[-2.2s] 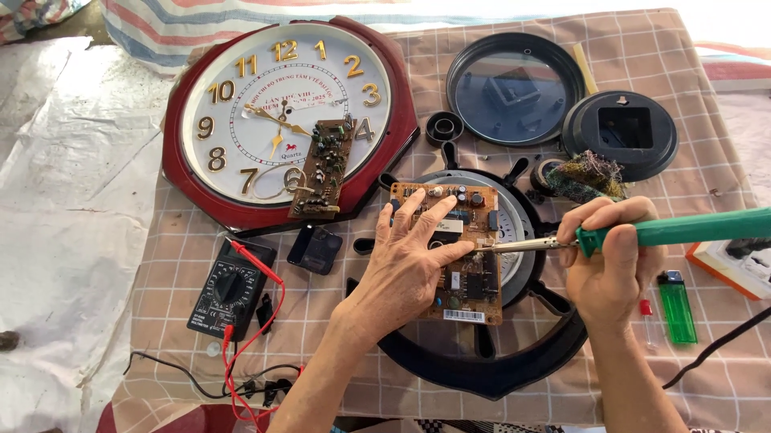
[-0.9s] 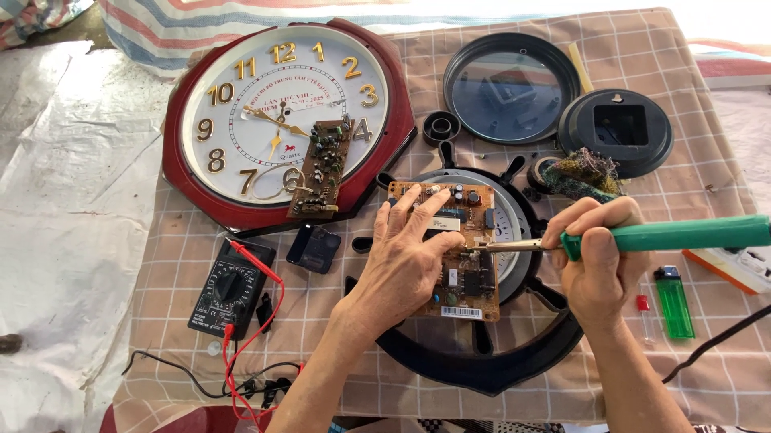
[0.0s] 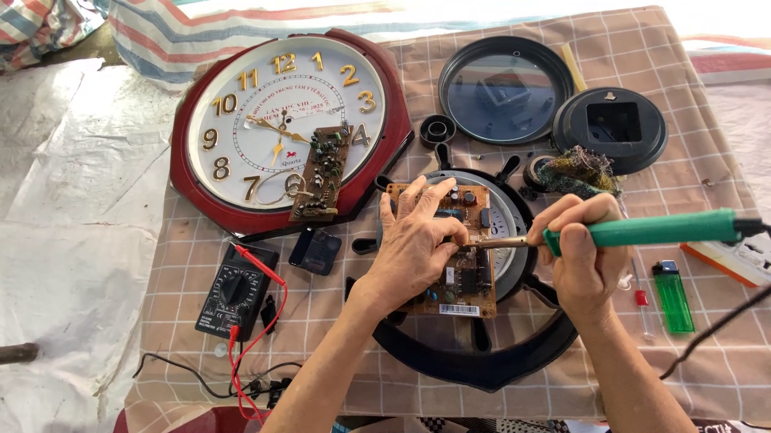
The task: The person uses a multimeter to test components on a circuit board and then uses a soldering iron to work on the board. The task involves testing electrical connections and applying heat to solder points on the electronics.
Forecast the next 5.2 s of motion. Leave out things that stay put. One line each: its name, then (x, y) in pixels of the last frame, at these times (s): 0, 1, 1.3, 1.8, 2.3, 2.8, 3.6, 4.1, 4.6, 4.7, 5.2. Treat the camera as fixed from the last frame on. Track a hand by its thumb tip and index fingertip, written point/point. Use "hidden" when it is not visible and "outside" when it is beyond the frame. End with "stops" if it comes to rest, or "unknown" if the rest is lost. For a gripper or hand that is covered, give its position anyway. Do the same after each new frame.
green-handled soldering iron: (612, 233) (604, 228) (604, 231) (603, 230) (609, 231) (605, 231) (602, 232) (599, 248) (602, 212) (602, 214) (591, 263)
right hand: (571, 221)/(561, 229) (574, 219)/(555, 223) (568, 219)/(554, 226) (572, 221)/(555, 223) (580, 222)/(561, 221) (578, 222)/(559, 223) (572, 221)/(554, 223) (550, 236)/(544, 238) (582, 195)/(563, 214) (581, 196)/(561, 216) (550, 246)/(545, 244)

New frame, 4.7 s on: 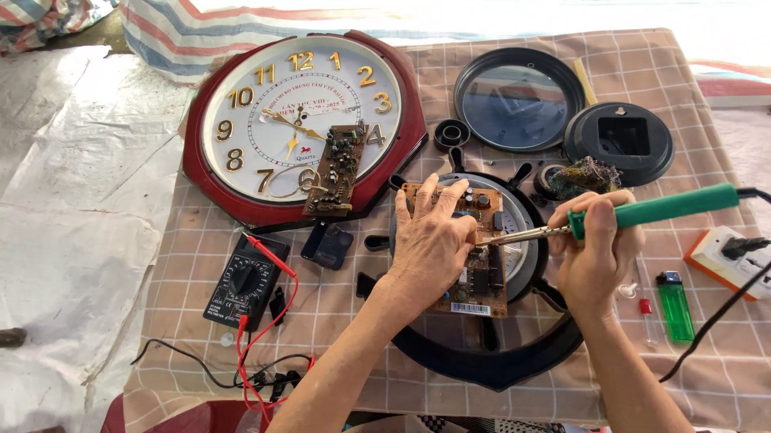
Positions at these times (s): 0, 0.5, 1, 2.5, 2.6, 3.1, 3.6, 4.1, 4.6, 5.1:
green-handled soldering iron: (620, 216) (611, 262) (627, 249) (615, 252) (616, 253) (619, 223) (623, 239) (624, 257) stops
right hand: (602, 198)/(580, 217) (571, 244)/(564, 243) (604, 234)/(584, 233) (577, 238)/(566, 237) (575, 238)/(564, 238) (592, 205)/(577, 224) (594, 222)/(579, 230) (597, 240)/(579, 239) stops

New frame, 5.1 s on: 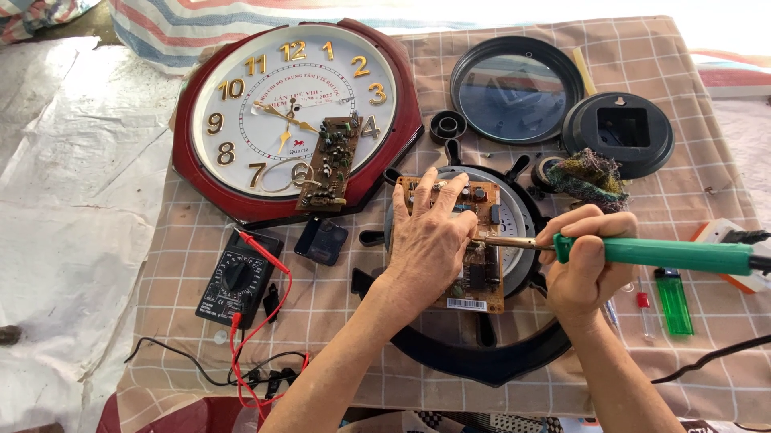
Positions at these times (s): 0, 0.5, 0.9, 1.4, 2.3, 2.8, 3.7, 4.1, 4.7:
green-handled soldering iron: (619, 250) (619, 250) (618, 249) (615, 249) (617, 247) (608, 252) (613, 249) (616, 254) (590, 294)
right hand: (592, 234)/(574, 232) (592, 235)/(572, 233) (592, 235)/(572, 233) (586, 233)/(569, 236) (589, 234)/(573, 233) (572, 232)/(563, 237) (578, 225)/(568, 239) (582, 231)/(571, 237) (544, 256)/(543, 268)

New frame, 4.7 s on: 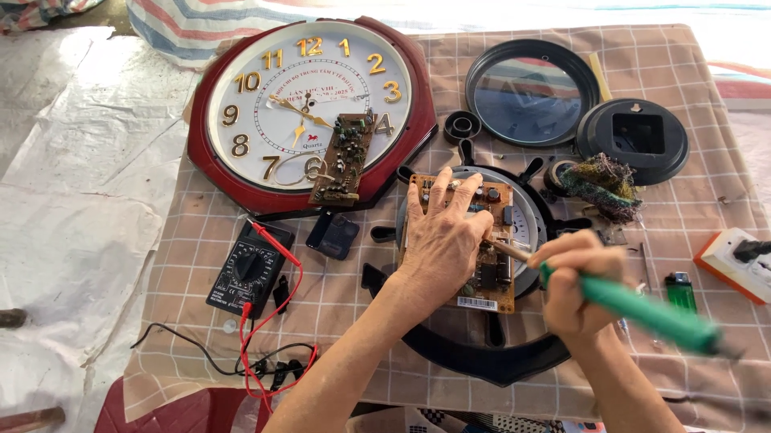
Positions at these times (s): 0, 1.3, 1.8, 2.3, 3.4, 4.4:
green-handled soldering iron: (605, 295) (641, 238) (630, 263) (648, 251) (637, 195) (656, 203)
orange-brown circuit board with barcode label: (460, 243) (460, 238) (456, 240) (462, 238) (459, 234) (465, 222)
left hand: (473, 236)/(479, 240) (438, 260)/(415, 224) (416, 256)/(398, 222) (430, 254)/(414, 229) (440, 258)/(404, 215) (455, 268)/(403, 215)
right hand: (560, 256)/(557, 269) (616, 217)/(597, 225) (600, 235)/(588, 243) (614, 226)/(601, 236) (635, 172)/(606, 194) (672, 186)/(635, 196)

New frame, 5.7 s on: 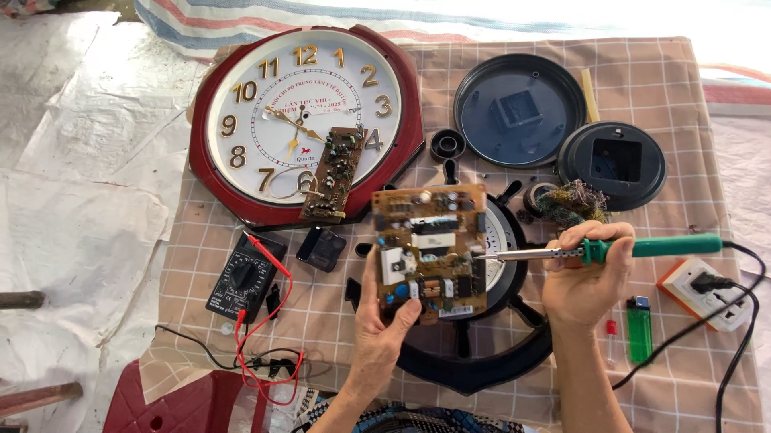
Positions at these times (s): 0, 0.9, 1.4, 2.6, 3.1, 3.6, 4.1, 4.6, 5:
green-handled soldering iron: (602, 250) (595, 264) (576, 263) (580, 293) (580, 293) (579, 291) (582, 291) (577, 291) (571, 295)
right hand: (626, 239)/(594, 241) (607, 252)/(583, 251) (583, 252)/(563, 250) (568, 283)/(555, 274) (569, 281)/(557, 270) (568, 280)/(557, 271) (570, 280)/(559, 272) (562, 278)/(555, 270) (555, 280)/(553, 273)

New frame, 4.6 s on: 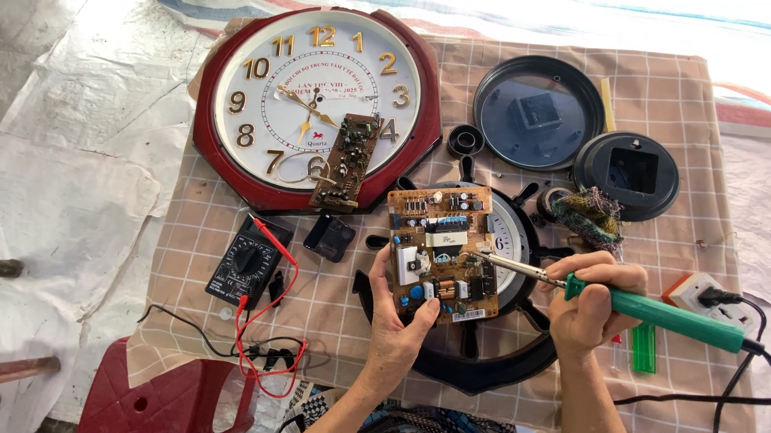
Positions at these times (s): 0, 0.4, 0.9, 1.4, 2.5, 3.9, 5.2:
green-handled soldering iron: (610, 300) (603, 303) (602, 303) (625, 300) (617, 300) (609, 297) (618, 288)
right hand: (597, 285)/(584, 277) (589, 287)/(582, 279) (583, 283)/(579, 278) (615, 283)/(601, 275) (608, 286)/(594, 279) (596, 280)/(586, 278) (612, 266)/(594, 270)

